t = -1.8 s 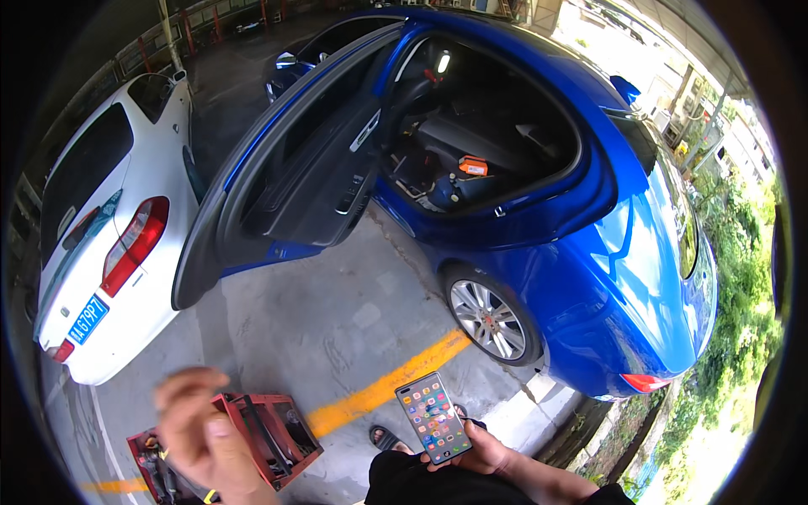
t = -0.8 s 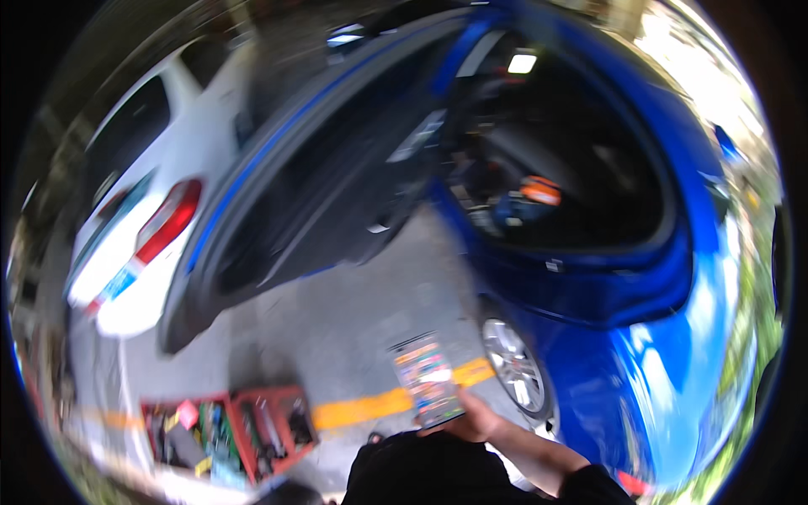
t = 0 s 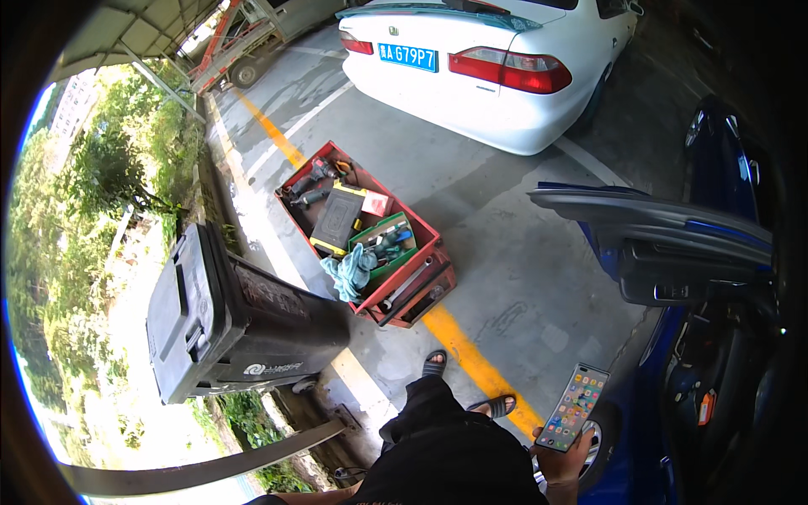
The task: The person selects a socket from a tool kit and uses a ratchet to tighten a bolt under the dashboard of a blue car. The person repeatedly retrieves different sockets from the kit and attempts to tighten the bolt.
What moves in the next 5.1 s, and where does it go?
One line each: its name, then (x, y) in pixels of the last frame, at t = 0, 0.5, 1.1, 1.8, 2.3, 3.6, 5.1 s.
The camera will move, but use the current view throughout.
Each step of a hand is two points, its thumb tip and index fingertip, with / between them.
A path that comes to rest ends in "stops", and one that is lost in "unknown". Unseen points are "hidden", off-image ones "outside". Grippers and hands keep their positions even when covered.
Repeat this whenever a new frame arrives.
smartphone: (572, 408) (519, 401) (525, 407) (519, 396) (551, 395) (671, 460) (651, 465)
left hand: (387, 475)/(391, 479) (348, 437)/(349, 444) (363, 291)/(356, 267) (342, 260)/(338, 248) (365, 270)/(361, 256) (673, 459)/(672, 458) (714, 411)/(722, 409)
right hand: (593, 427)/(559, 413) (541, 424)/(509, 402) (538, 432)/(523, 409) (536, 423)/(517, 398) (557, 425)/(535, 395) (679, 471)/(671, 453) (659, 489)/(645, 453)

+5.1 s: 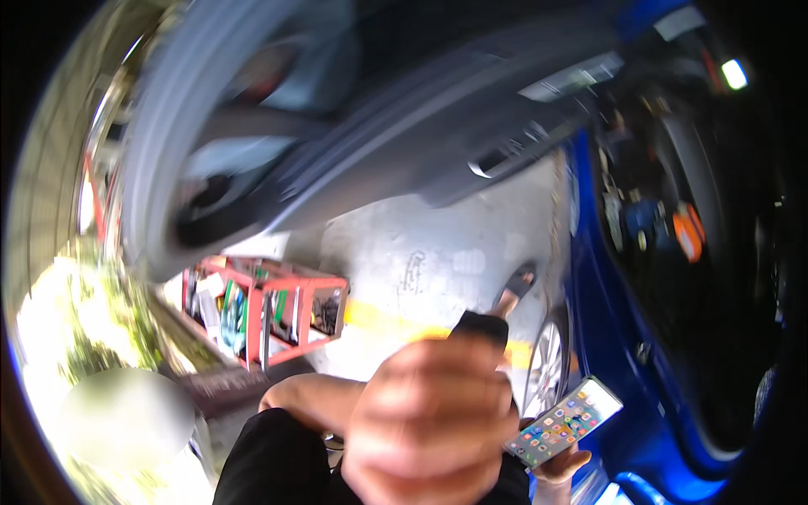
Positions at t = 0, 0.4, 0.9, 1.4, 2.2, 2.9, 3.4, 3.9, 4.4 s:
smartphone: (564, 423) (482, 411) (410, 400) (369, 369) (319, 324) hidden hidden hidden hidden
light blue rag: (232, 331) (232, 331) (227, 346) stops
left hand: (480, 435)/(495, 441) outside (222, 334)/(225, 330) (226, 330)/(238, 331) (221, 320)/(236, 318) (231, 333)/(233, 337) (212, 330)/(218, 331) (209, 331)/(208, 329) (226, 333)/(226, 330)
right hand: (592, 460)/(550, 405) (507, 407)/(474, 390) (409, 397)/(414, 397) (367, 398)/(376, 388) (315, 331)/(321, 321) (263, 318)/(263, 313) (226, 304)/(225, 282) (193, 286)/(191, 276) (201, 264)/(213, 261)

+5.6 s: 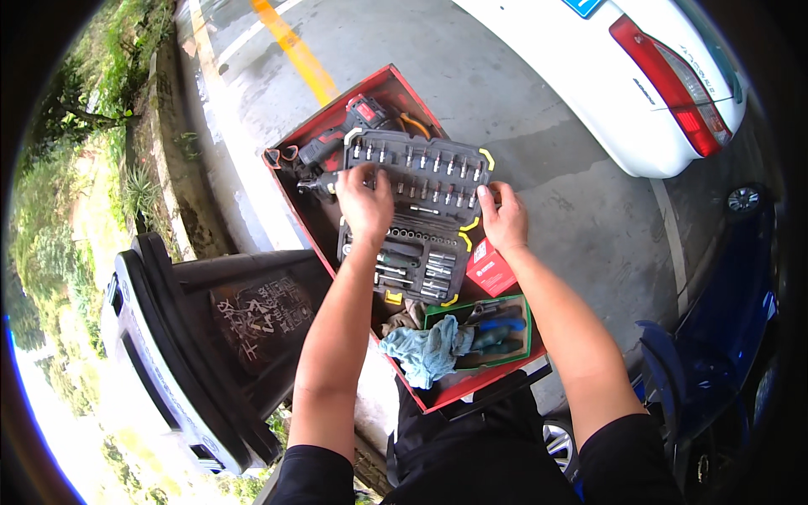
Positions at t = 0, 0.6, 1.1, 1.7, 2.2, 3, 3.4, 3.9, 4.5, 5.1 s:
black-handled socket driver: (399, 249) (399, 249) (399, 249) hidden hidden hidden (535, 469) outside outside (626, 493)
small chrome bit socket: (383, 154) hidden hidden hidden hidden hidden hidden outside outside hidden
left hand: (379, 173)/(371, 167) (384, 139)/(374, 140) (361, 276)/(361, 263) (409, 255)/(407, 244) (395, 254)/(402, 241) (518, 410)/(539, 401) (591, 418)/(593, 424) (612, 497)/(607, 502) (599, 503)/(593, 502) outside
right hand: (480, 189)/(491, 190) (478, 187)/(490, 187) (475, 189)/(488, 187) (476, 186)/(487, 184) (469, 186)/(484, 183) (550, 378)/(517, 379) (537, 504)/(555, 486) outside outside outside

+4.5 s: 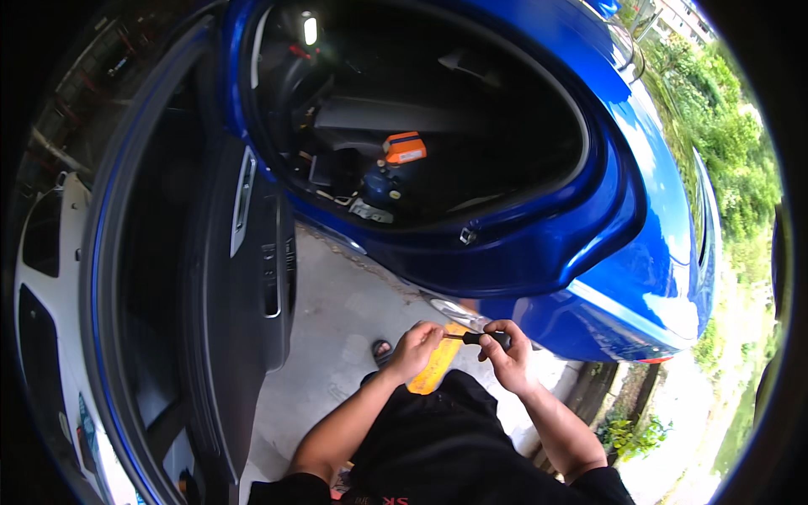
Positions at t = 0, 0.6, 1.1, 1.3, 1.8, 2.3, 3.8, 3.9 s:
black-handled socket driver: (481, 338) (431, 217) (527, 195) (514, 206) (569, 209) (565, 206) (586, 203) (595, 207)
left hand: (440, 332)/(445, 335) (449, 196)/(450, 185) (508, 181)/(509, 177) (501, 180)/(502, 177) (525, 193)/(529, 187) stops
right hand: (481, 339)/(485, 332) (537, 193)/(535, 162) (569, 181)/(563, 172) (574, 182)/(568, 173) (574, 185)/(580, 183) (572, 184)/(581, 189) (578, 182)/(584, 182) (578, 183)/(584, 181)

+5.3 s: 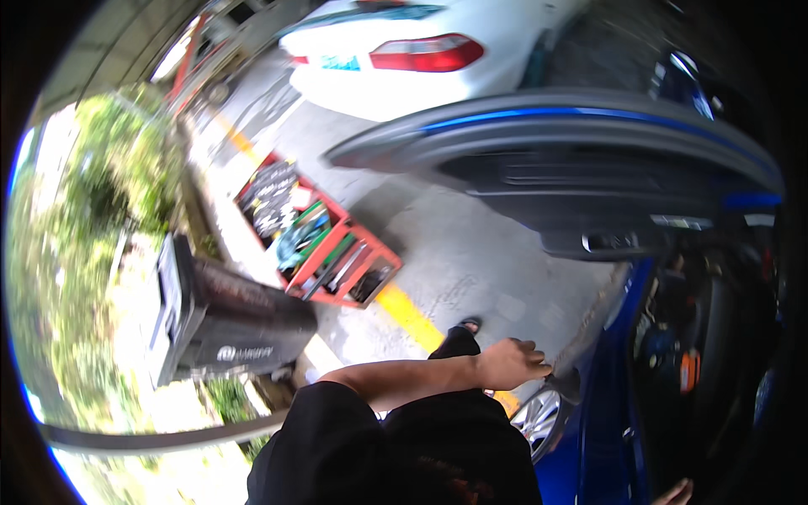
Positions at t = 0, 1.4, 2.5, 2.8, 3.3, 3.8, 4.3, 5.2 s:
black-handled socket driver: (563, 385) (357, 261) (357, 260) (359, 263) (362, 264) (358, 264) (359, 265) (326, 231)
small chrome bit socket: hidden (272, 198) (282, 180) stops
small chrome bit socket: hidden (270, 186) hidden hidden hidden (274, 184) (259, 181) (294, 181)
left hand: (533, 378)/(548, 370) (278, 203)/(283, 202) (286, 187)/(280, 178) (282, 186)/(274, 176) (274, 189)/(273, 186) (278, 186)/(276, 187) (264, 185)/(264, 185) (297, 189)/(301, 186)
right hand: (689, 483)/(695, 482) (352, 267)/(354, 275) (350, 264)/(354, 271) (352, 267)/(357, 272) (353, 268)/(360, 274) (350, 266)/(358, 274) (349, 269)/(358, 276) (316, 236)/(328, 233)

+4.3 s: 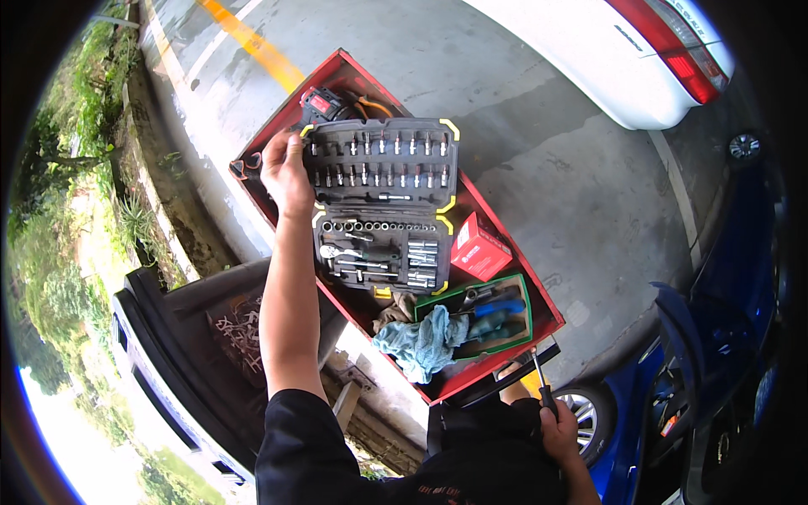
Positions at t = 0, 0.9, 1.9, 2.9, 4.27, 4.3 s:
black-handled socket driver: (547, 396) (558, 407) (566, 401) (569, 396) (558, 401) (558, 400)
small chrome bit socket: (297, 136) (540, 317) (323, 142) hidden (320, 146) (320, 146)
left hand: (303, 137)/(303, 136) (529, 320)/(535, 304) (324, 147)/(317, 143) (343, 156)/(330, 151) (429, 179)/(422, 174) (429, 180)/(422, 175)
right hand: (543, 414)/(542, 408) (553, 429)/(557, 405) (562, 419)/(560, 399) (567, 414)/(563, 399) (555, 418)/(552, 400) (554, 418)/(552, 401)

